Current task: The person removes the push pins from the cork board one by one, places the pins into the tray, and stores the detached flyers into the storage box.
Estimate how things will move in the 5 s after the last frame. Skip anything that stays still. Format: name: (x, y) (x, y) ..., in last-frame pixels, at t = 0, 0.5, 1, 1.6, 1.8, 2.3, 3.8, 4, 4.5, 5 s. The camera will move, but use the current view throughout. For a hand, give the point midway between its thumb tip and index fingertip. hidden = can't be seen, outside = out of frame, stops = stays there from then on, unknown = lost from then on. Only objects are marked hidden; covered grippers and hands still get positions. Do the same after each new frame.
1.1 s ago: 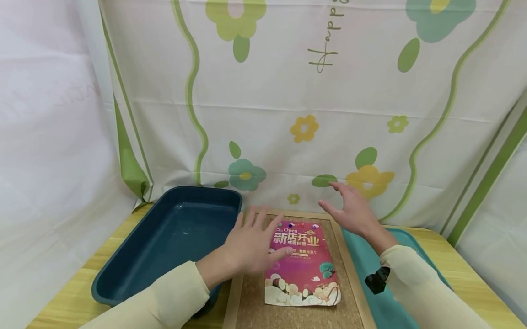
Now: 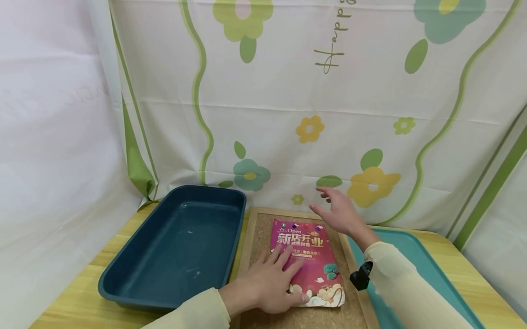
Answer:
right hand: (315, 198) (307, 196) (304, 196) (292, 197) (288, 199) (287, 209) (284, 224) stops

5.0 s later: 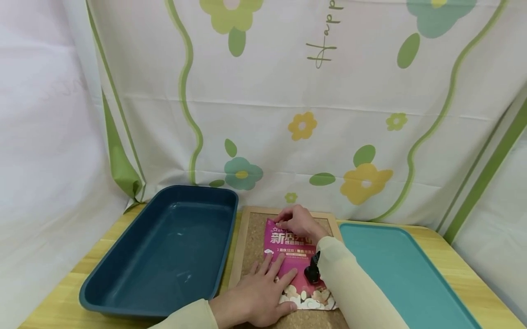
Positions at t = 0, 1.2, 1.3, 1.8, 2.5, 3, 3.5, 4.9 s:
green push pin: (276, 223) (277, 223) (276, 223) (277, 222) (277, 221) (275, 216) (282, 211) (318, 211)
right hand: (276, 225) (277, 226) (276, 226) (276, 226) (278, 224) (277, 218) (283, 213) (319, 213)

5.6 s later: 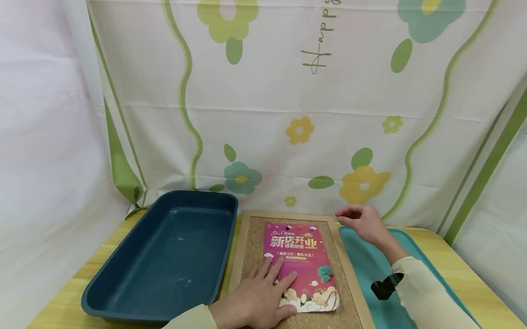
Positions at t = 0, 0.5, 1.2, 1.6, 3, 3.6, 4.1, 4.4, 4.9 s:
green push pin: (337, 217) (346, 222) (357, 232) (360, 237) stops
right hand: (338, 218) (348, 223) (360, 234) (363, 238) (363, 241) (363, 241) (365, 238) (365, 234) (355, 227)

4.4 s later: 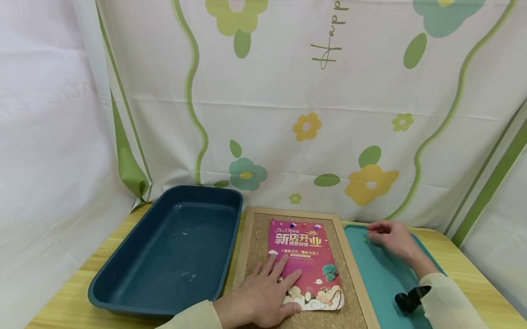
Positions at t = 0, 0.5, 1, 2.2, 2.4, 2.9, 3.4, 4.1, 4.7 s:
right hand: (370, 233) (361, 226) (347, 220) (319, 209) (315, 209) (307, 210) (300, 214) (293, 224) (291, 226)

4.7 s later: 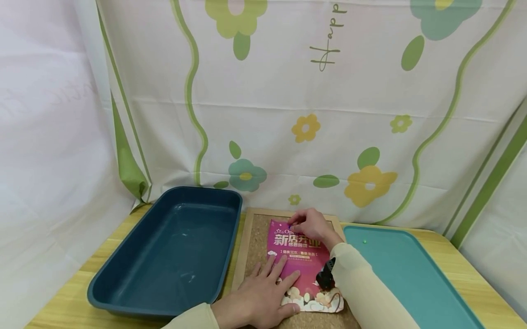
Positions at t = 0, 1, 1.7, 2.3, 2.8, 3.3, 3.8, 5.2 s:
blue push pin: (290, 226) (289, 226) (289, 227) (289, 227) (289, 227) (289, 226) (290, 222) (320, 216)
right hand: (290, 227) (289, 227) (290, 228) (291, 228) (291, 228) (291, 227) (293, 223) (321, 217)

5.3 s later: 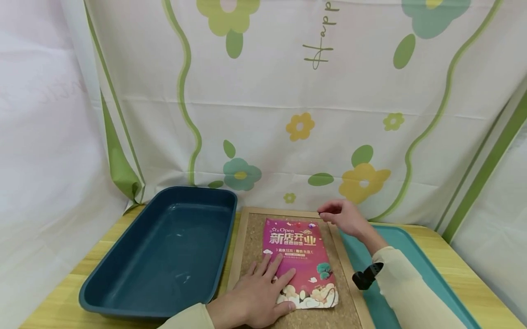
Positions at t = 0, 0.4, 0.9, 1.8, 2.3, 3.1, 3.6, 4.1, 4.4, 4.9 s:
blue push pin: (319, 215) (340, 217) (363, 220) (370, 238) (367, 240) (368, 240) (368, 240) hidden hidden hidden
right hand: (321, 215) (340, 217) (364, 222) (374, 239) (371, 241) (366, 229) (347, 220) (329, 213) (320, 209) (307, 208)

